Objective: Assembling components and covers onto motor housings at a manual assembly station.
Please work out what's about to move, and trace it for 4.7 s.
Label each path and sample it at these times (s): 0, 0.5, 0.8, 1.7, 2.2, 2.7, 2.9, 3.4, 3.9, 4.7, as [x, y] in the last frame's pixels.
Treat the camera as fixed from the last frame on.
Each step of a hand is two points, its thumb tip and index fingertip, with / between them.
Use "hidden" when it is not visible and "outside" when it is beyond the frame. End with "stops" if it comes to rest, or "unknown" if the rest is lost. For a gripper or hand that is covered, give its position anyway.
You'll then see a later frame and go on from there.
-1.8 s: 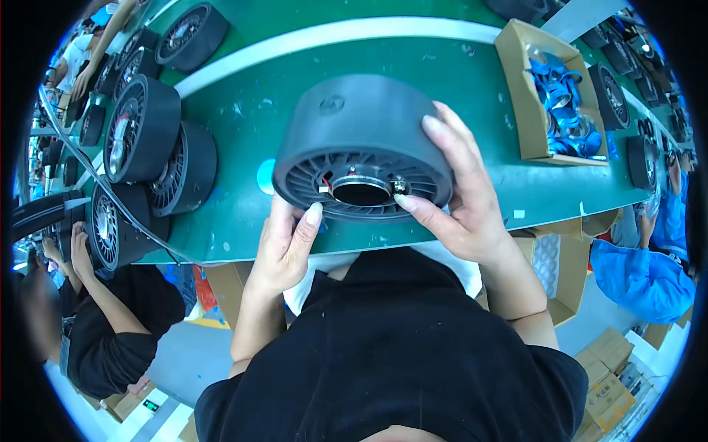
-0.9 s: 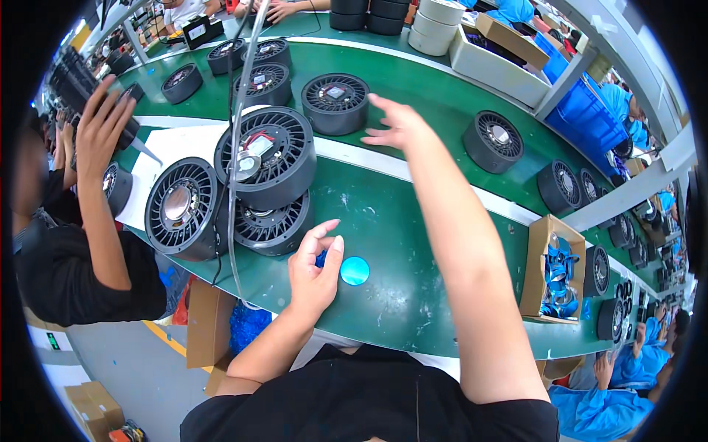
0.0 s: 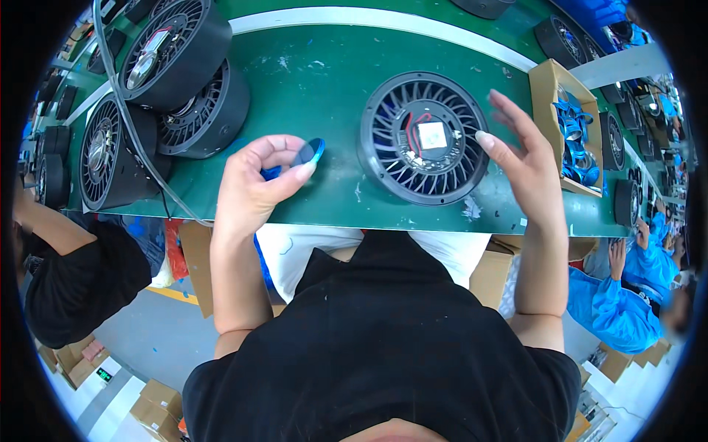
round metal cap with blue film: [309, 154] [442, 234] [434, 110] [421, 135] [420, 135] [424, 137] [425, 135] [425, 137] [431, 138] [422, 130]
wad of blue protective film: [271, 172] [343, 214] hidden hidden hidden [343, 71] [343, 72] [353, 61] [391, 80] [342, 242]
left hand: [310, 170]/[300, 144] [391, 238]/[388, 175] [378, 129]/[361, 96] [379, 116]/[376, 93] [378, 113]/[376, 85] [424, 120]/[431, 105] [425, 120]/[431, 106] [417, 129]/[434, 104] [427, 130]/[421, 117] [372, 164]/[347, 154]
right hand: [481, 140]/[484, 102] [470, 216]/[461, 196] [465, 122]/[452, 101] [438, 165]/[424, 134] [450, 157]/[423, 132] [458, 172]/[440, 147] [471, 182]/[443, 154] [445, 138]/[444, 120] [449, 165]/[446, 146] [420, 172]/[411, 142]

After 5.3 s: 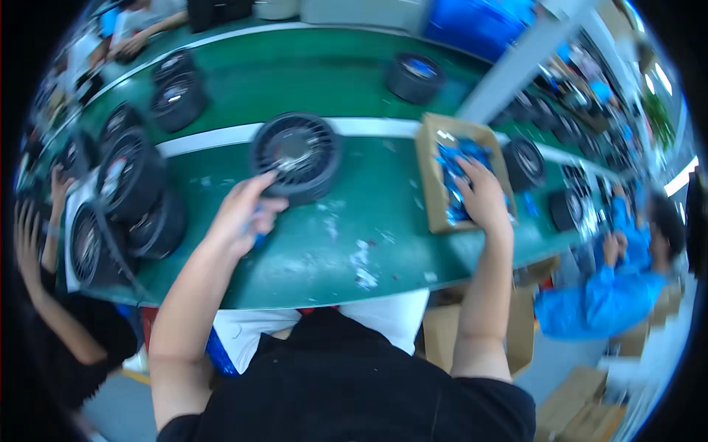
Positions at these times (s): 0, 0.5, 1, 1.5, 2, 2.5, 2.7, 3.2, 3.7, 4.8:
black round motor housing: [295, 157] [362, 63] stops
black round motor housing: [179, 101] [178, 99] [232, 146] [293, 252] [297, 249] [295, 251] [294, 251] [289, 251] stops
round metal cap with blue film: [293, 146] [283, 55] stops
round metal cap with blue film: hidden hidden [483, 181] [345, 220] [296, 243] [295, 248] [295, 248] [288, 246] [288, 249] [286, 254]
wad of blue protective film: [258, 230] [243, 107] [254, 216] [243, 243] [232, 275] [231, 265] [230, 263] hidden hidden [231, 216]
left hand: [272, 172]/[275, 183] [205, 76]/[223, 88] [229, 160]/[245, 176] [269, 294]/[271, 302] [256, 256]/[243, 248] [253, 246]/[243, 236] [254, 245]/[244, 234] [278, 237]/[277, 214] [277, 241]/[282, 227] [283, 258]/[279, 236]
right hand: [462, 180]/[463, 162] [477, 178]/[477, 167] [487, 192]/[491, 166] [348, 242]/[343, 199] [311, 262]/[298, 230] [308, 268]/[291, 245] [309, 268]/[289, 247] [309, 261]/[292, 243] [333, 275]/[307, 258] [303, 248]/[293, 238]

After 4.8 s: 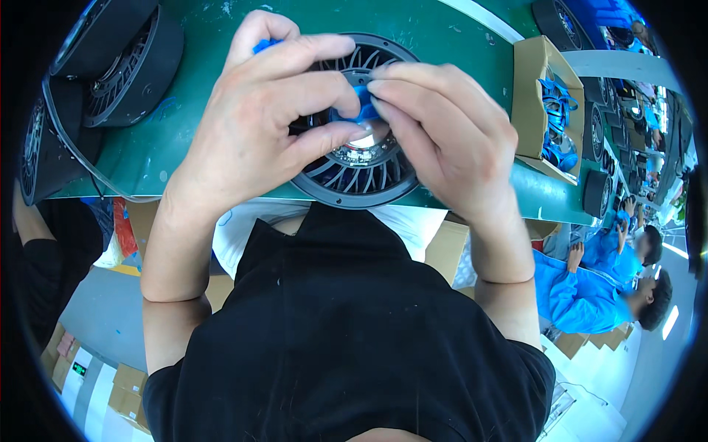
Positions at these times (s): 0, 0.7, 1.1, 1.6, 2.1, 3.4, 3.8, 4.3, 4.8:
black round motor housing: [354, 122] [350, 119] [346, 116] [349, 118] [332, 89] outside outside hidden hidden
black round motor housing: hidden hidden hidden hidden hidden hidden [329, 88] [349, 112] [345, 112]
round metal cap with blue film: [361, 125] [361, 122] [375, 124] [359, 119] [342, 85] outside outside hidden hidden
round metal cap with blue film: hidden hidden hidden hidden hidden hidden [544, 119] [508, 102] [463, 66]
wad of blue protective film: [265, 46] [243, 115] [242, 146] [242, 174] [243, 195] outside [235, 200] [233, 175] [231, 144]
left hand: [340, 128]/[349, 92] [236, 81]/[224, 77] [298, 102]/[274, 84] [291, 96]/[274, 80] [271, 96]/[278, 97] unknown
right hand: [381, 120]/[379, 102] [372, 163]/[362, 131] [369, 157]/[352, 124] [361, 163]/[344, 121] [546, 112]/[563, 97] [543, 108]/[548, 105] [541, 126]/[552, 111] [510, 130]/[529, 91] [454, 106]/[471, 60]

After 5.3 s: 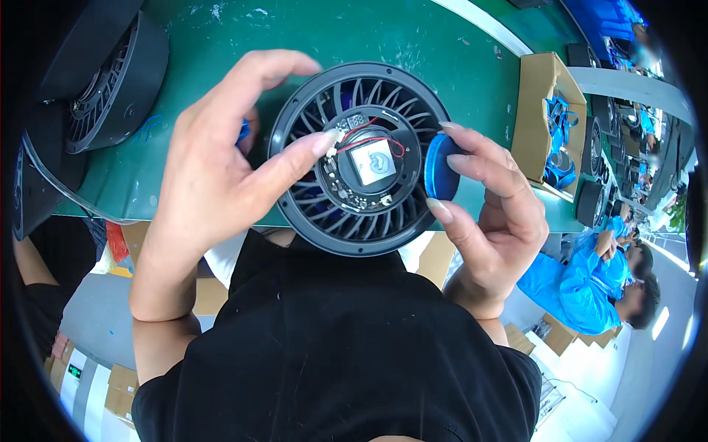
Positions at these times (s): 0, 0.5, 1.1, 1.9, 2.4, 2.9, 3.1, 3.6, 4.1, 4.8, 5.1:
black round motor housing: [361, 158] [363, 158] [365, 160] [368, 158] [368, 158] [368, 158] [368, 158] [368, 158] [368, 158] [360, 156] [350, 181]
round metal cap with blue film: [441, 167] [381, 153] [382, 164] [374, 164] [375, 160] [376, 161] [376, 160] [373, 165] [371, 157] [363, 157] [337, 204]
wad of blue protective film: [243, 131] hidden hidden hidden hidden hidden hidden [306, 53] [233, 54] [249, 163] hidden
left hand: [321, 140]/[300, 70] [340, 151]/[328, 79] [346, 152]/[327, 84] [369, 149]/[393, 128] [346, 142]/[385, 111] [346, 146]/[376, 125] [344, 147]/[375, 124] [348, 162]/[372, 133] [285, 33]/[281, 26] [302, 140]/[275, 100] [264, 187]/[251, 131]
right hand: [430, 205]/[453, 158] [381, 190]/[391, 142] [378, 200]/[382, 161] [402, 201]/[394, 176] [413, 197]/[399, 178] [409, 215]/[391, 195] [413, 216]/[391, 195] [397, 173]/[401, 157] [389, 198]/[384, 179] [376, 206]/[373, 152] [389, 244]/[457, 140]

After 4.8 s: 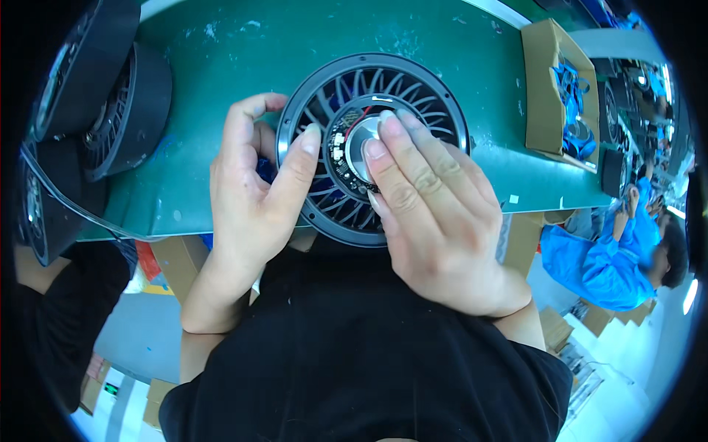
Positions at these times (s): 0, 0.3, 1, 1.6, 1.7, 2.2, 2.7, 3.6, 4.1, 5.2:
black round motor housing: [372, 149] [364, 175] [384, 176] [387, 182] [390, 177] [293, 52] outside hidden hidden hidden
black round motor housing: hidden hidden hidden hidden hidden outside outside [387, 107] [368, 165] [373, 168]
round metal cap with blue film: [374, 149] [354, 198] [385, 229] [390, 237] [393, 231] [252, 40] hidden hidden hidden hidden
round metal cap with blue film: hidden hidden hidden hidden hidden hidden hidden [547, 135] [385, 147] [383, 167]
wad of blue protective film: [265, 169] hidden hidden hidden hidden [234, 183] outside hidden hidden hidden
left hand: [313, 141]/[282, 106] [282, 190]/[263, 138] [383, 245]/[291, 103] [379, 268]/[311, 121] [383, 261]/[306, 115] [218, 57]/[262, 63] outside [317, 84]/[295, 117] [331, 104]/[309, 111] [355, 93]/[318, 91]
right hand: [393, 196]/[382, 144] [410, 232]/[464, 121] [399, 258]/[458, 112] [403, 248]/[465, 125] [406, 243]/[465, 123] [554, 95]/[577, 76] [568, 112]/[583, 96] [526, 171]/[562, 110] [396, 183]/[388, 128] [398, 200]/[376, 171]

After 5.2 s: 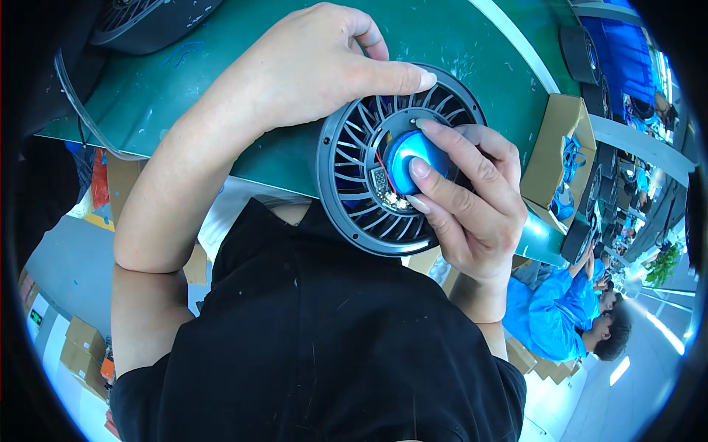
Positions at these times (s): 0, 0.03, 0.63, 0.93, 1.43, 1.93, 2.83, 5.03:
left hand: [423, 85]/[374, 66] [421, 84]/[373, 65] [405, 98]/[412, 57] [407, 138]/[429, 110] [408, 140]/[432, 117] [401, 84]/[404, 78] [330, 140]/[310, 93] [170, 170]/[173, 165]
right hand: [415, 199]/[415, 164] [415, 200]/[414, 165] [414, 197]/[412, 165] [430, 195]/[430, 169] [438, 200]/[442, 189] [424, 188]/[430, 175] [454, 176]/[481, 133] [565, 177]/[566, 166]

